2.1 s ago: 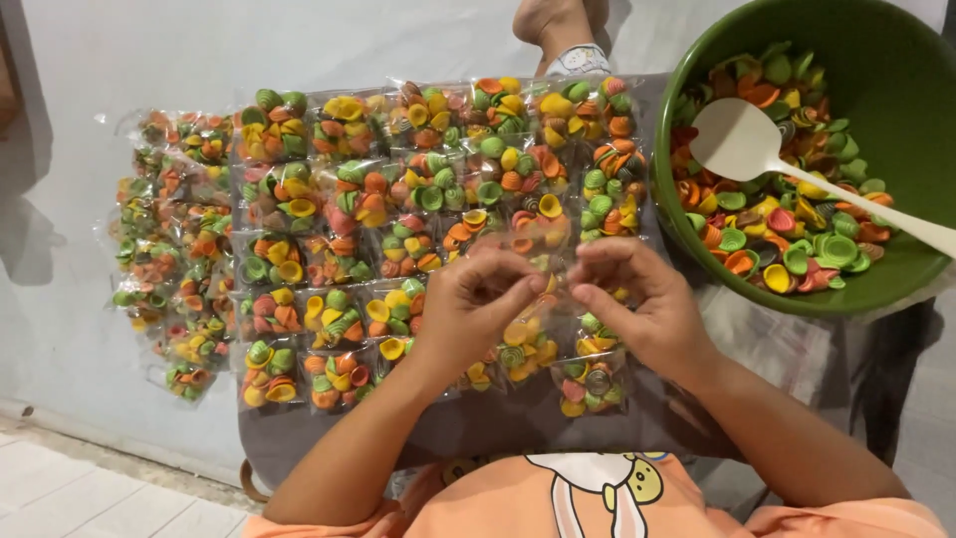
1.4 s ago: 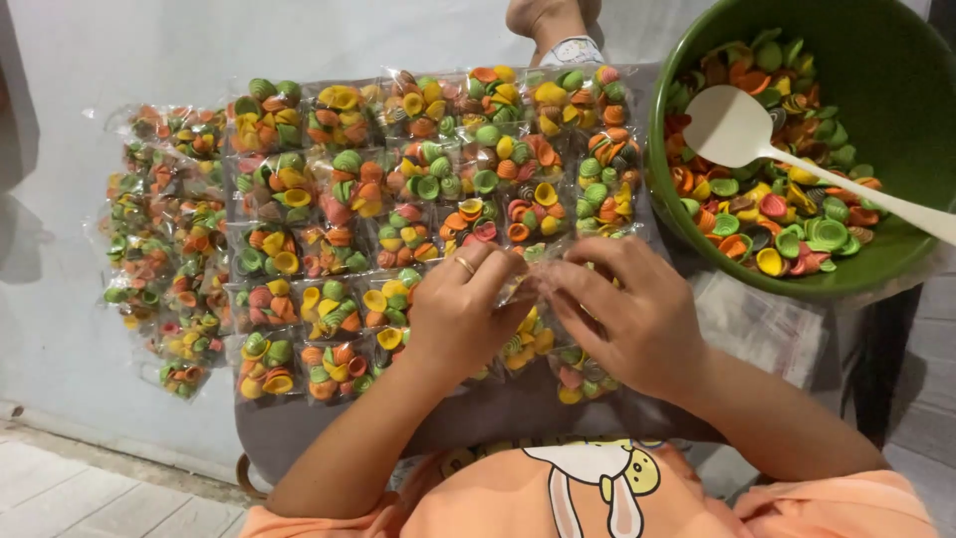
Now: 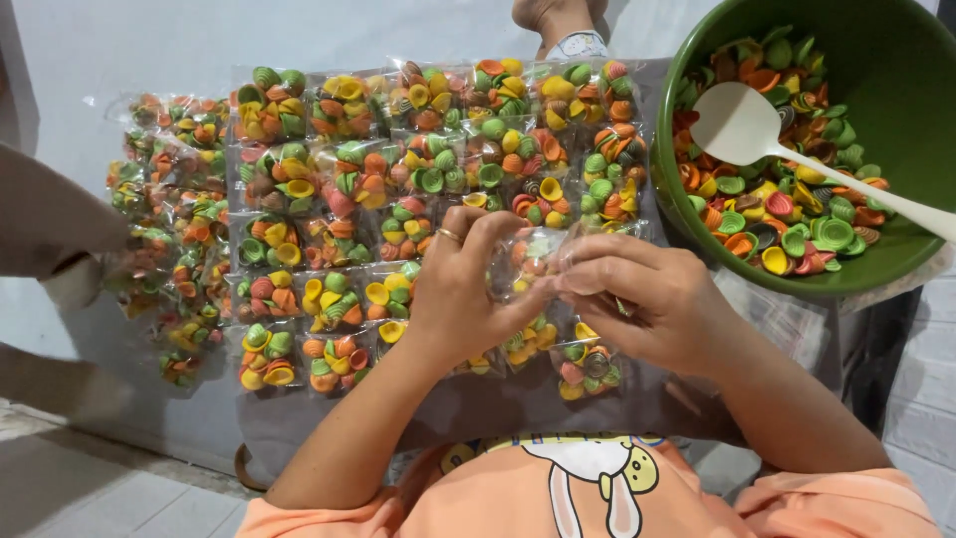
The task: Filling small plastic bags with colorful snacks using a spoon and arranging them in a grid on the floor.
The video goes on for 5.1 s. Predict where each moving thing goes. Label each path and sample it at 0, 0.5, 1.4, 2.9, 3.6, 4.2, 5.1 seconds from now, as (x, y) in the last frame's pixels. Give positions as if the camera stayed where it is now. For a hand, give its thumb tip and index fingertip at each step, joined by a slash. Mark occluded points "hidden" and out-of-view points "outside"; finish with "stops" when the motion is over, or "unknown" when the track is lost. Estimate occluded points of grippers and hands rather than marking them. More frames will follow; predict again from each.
white plastic spoon: (784, 152) (784, 152) (784, 152) (811, 137) (842, 150) (711, 188) (890, 153)
small clear plastic bag: (535, 265) (546, 263) (552, 255) (556, 240) (570, 238) (584, 253) (528, 228)
left hand: (550, 281)/(522, 219) (546, 304)/(539, 234) (544, 297)/(548, 229) (529, 277)/(554, 235) (544, 281)/(567, 245) (556, 283)/(578, 248) (520, 252)/(536, 196)
right hand: (565, 286)/(559, 287) (576, 291)/(571, 292) (593, 310)/(567, 231) (853, 146)/(857, 133) (900, 164)/(902, 152) (780, 202)/(788, 190) outside

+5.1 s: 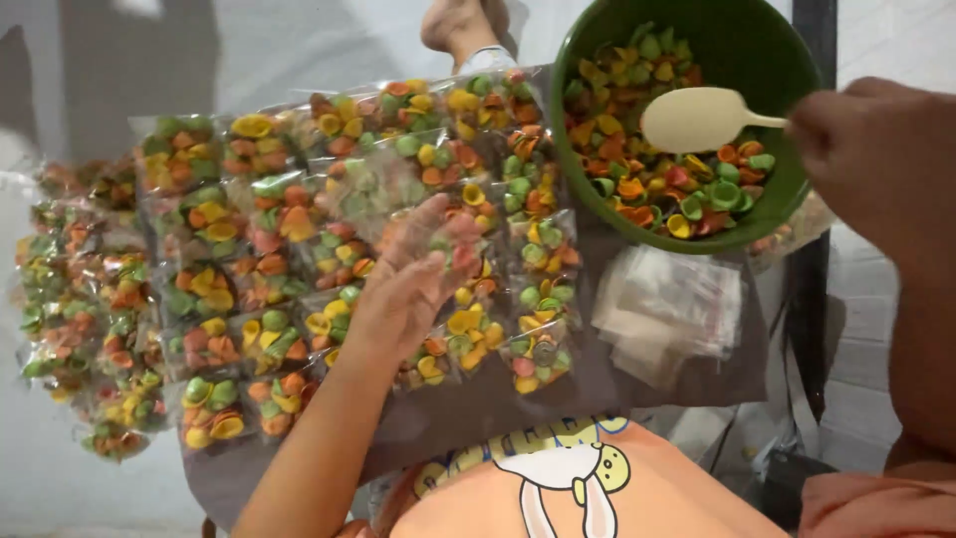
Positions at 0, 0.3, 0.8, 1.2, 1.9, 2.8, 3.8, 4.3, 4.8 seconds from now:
white plastic spoon: (754, 120) (693, 143) (686, 165) (699, 162) (702, 149) (631, 144) (657, 145) stops
small clear plastic bag: (445, 239) (441, 244) (452, 255) (461, 255) (495, 279) (471, 257) (458, 253) (467, 259) (472, 264)
left hand: (441, 264)/(449, 207) (454, 277)/(449, 210) (469, 283)/(462, 225) (472, 283)/(470, 227) (506, 317)/(512, 268) (485, 308)/(486, 244) (481, 287)/(473, 230) (486, 285)/(480, 245) (466, 275)/(466, 258)
right hand: (820, 119)/(813, 128) (748, 152)/(751, 141) (730, 170)/(732, 153) (743, 170)/(746, 157) (751, 150)/(749, 138) (689, 154)/(681, 132) (686, 145)/(698, 118) (496, 262)/(484, 224) (496, 268)/(487, 240)

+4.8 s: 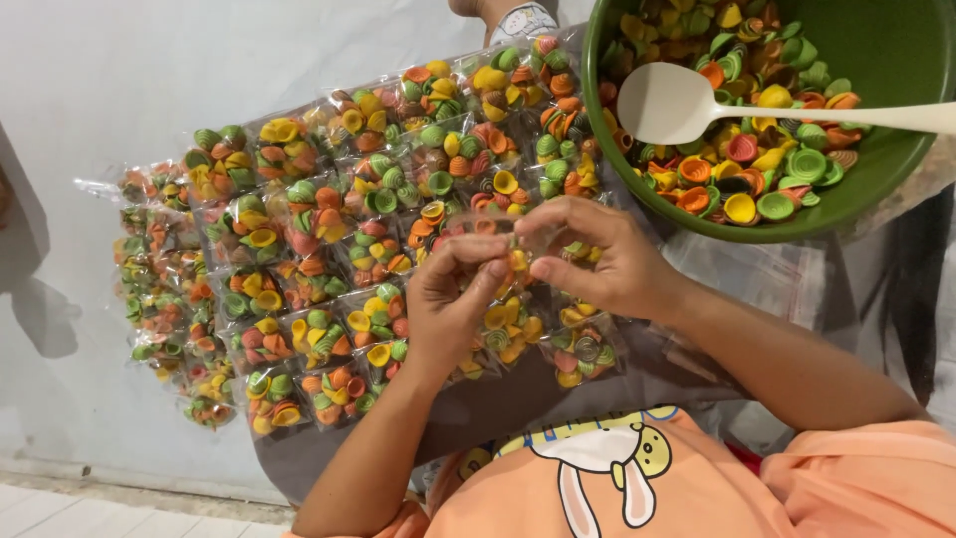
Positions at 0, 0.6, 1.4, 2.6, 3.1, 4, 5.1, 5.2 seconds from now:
white plastic spoon: (732, 111) (732, 111) (732, 111) (732, 111) (732, 111) (738, 84) (790, 88) (791, 88)
small clear plastic bag: (508, 257) (492, 233) (508, 256) (500, 249) (513, 247) (484, 237) (509, 256) (507, 257)
left hand: (504, 267)/(503, 248) (493, 252)/(502, 229) (528, 275)/(515, 248) (528, 278)/(496, 220) (509, 262)/(500, 228) (494, 274)/(482, 217) (522, 290)/(518, 234) (522, 290)/(519, 233)
right hand: (531, 263)/(521, 232) (534, 252)/(517, 201) (530, 245)/(519, 214) (537, 253)/(521, 194) (546, 241)/(535, 196) (800, 100)/(799, 72) (875, 88)/(879, 70) (872, 93)/(878, 77)

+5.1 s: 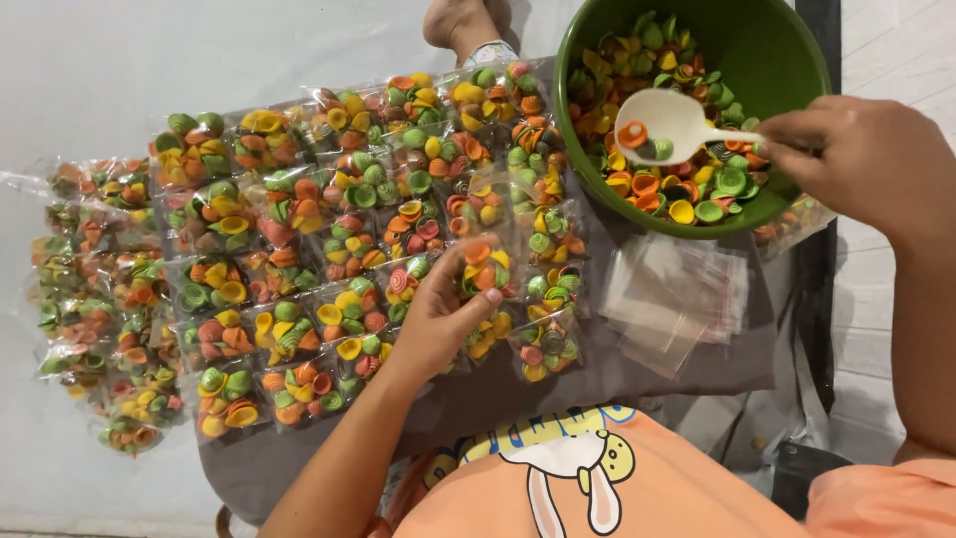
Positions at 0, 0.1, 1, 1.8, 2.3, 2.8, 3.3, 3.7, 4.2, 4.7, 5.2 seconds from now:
white plastic spoon: (719, 134) (719, 136) (709, 141) (613, 168) (692, 127) (678, 132) stops
small clear plastic bag: (484, 265) (481, 265) (484, 274) (491, 275) (456, 257) (455, 264) (472, 284) (475, 273) (488, 281) (494, 293) (489, 276)
left hand: (495, 297)/(493, 245) (495, 297)/(494, 243) (498, 301)/(494, 245) (503, 304)/(499, 246) (465, 275)/(465, 238) (468, 284)/(467, 261) (492, 298)/(484, 263) (470, 276)/(464, 254) (466, 273)/(465, 254) (463, 278)/(473, 261) (494, 295)/(477, 254)
right hand: (780, 140)/(782, 128) (778, 145)/(781, 133) (763, 150)/(770, 136) (705, 166)/(687, 138) (753, 137)/(757, 127) (567, 272)/(563, 231) (496, 298)/(501, 279) (501, 284)/(507, 267) (513, 268)/(515, 257) (529, 269)/(514, 268) (542, 262)/(514, 264)

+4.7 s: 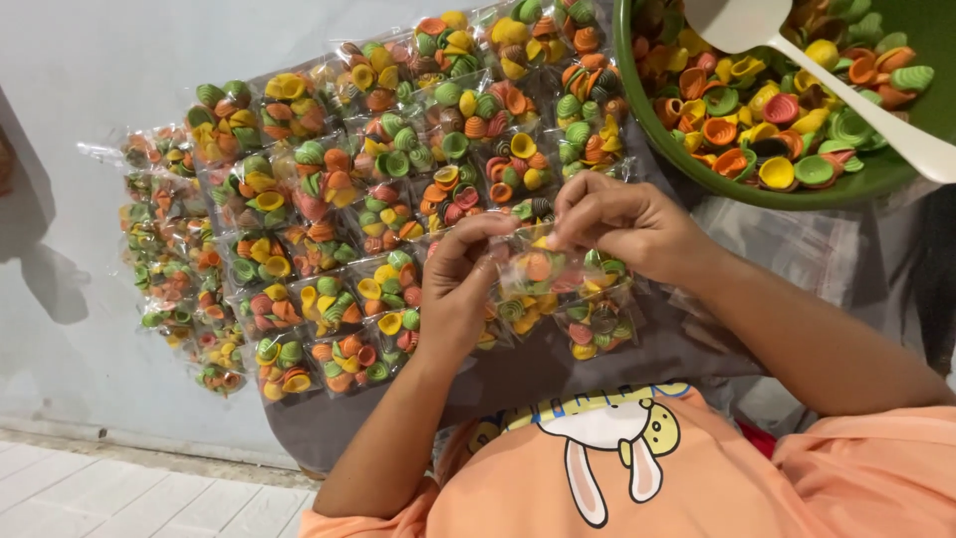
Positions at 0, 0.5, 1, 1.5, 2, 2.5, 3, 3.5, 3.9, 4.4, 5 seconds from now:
small clear plastic bag: (535, 262) (528, 242) (503, 224) (529, 199) (517, 209) (558, 62) (555, 78) (539, 100) stops
small clear plastic bag: hidden hidden hidden hidden hidden hidden (759, 277) (759, 287) (559, 263) (519, 260) (555, 280)
left hand: (500, 245)/(511, 226) (534, 263)/(516, 216) (493, 251)/(474, 198) (505, 265)/(481, 226) (512, 243)/(471, 176) (551, 97)/(550, 42) (535, 105)/(539, 54) (586, 283)/(597, 247) (550, 248)/(554, 212) (512, 257)/(463, 194) (536, 318)/(535, 212)
right hand: (577, 232)/(557, 233) (591, 224)/(557, 229) (537, 263)/(521, 235) (569, 229)/(589, 202) (553, 268)/(568, 190) (678, 325)/(731, 239) (734, 273)/(744, 243) (738, 274)/(733, 259) (569, 303)/(554, 279) (545, 283)/(554, 218) (584, 266)/(578, 266)

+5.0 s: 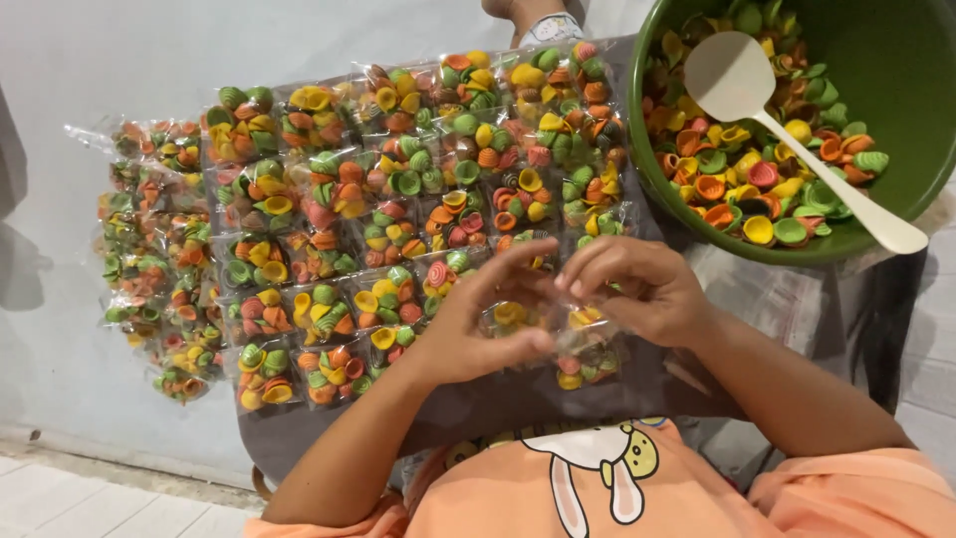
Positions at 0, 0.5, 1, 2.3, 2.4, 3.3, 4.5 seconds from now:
small clear plastic bag: (562, 306) (551, 267) (553, 278) (533, 284) (532, 285) (547, 277) (541, 297)
left hand: (543, 340)/(549, 241) (516, 278)/(495, 216) (539, 292)/(534, 242) (537, 310)/(529, 222) (532, 306)/(532, 225) (537, 294)/(545, 233) (524, 324)/(520, 233)
right hand: (589, 296)/(584, 295) (603, 283)/(602, 246) (570, 294)/(565, 284) (558, 310)/(544, 298) (558, 311)/(545, 300) (563, 304)/(550, 291) (579, 325)/(566, 290)

